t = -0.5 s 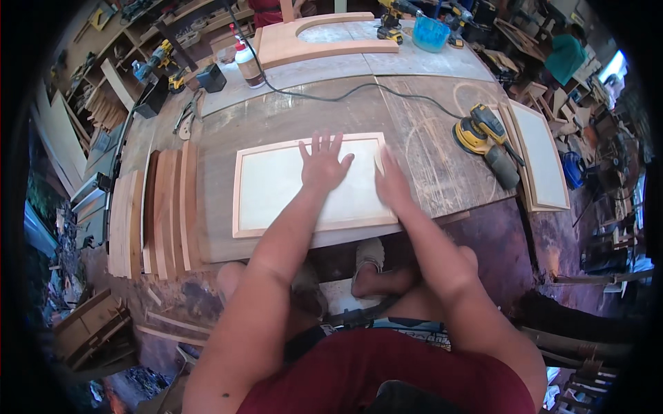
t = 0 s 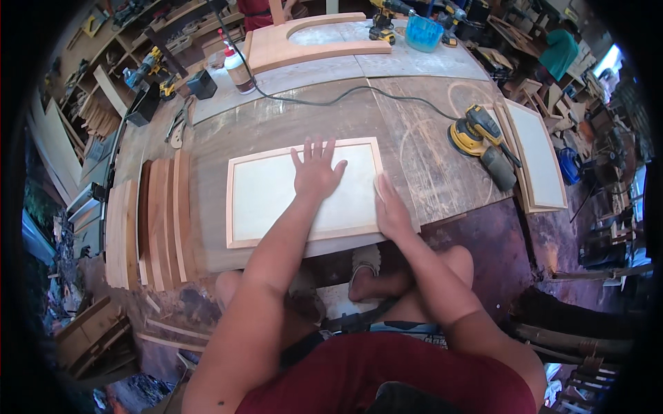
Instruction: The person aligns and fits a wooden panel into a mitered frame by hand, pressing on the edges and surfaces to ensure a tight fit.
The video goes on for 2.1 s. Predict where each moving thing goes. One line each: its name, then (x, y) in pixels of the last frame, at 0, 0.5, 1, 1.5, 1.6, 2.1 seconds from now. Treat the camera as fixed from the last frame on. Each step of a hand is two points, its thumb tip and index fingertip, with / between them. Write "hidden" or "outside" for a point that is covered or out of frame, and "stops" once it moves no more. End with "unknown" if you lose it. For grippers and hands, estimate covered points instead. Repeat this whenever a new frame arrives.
small folded piece of sandpaper: (379, 187) (376, 180) (380, 165) (381, 163) (378, 133) (370, 133)
right hand: (380, 187)/(381, 165) (377, 181)/(382, 159) (370, 172)/(387, 146) (363, 177)/(386, 149) (363, 148)/(385, 124) (364, 139)/(375, 119)

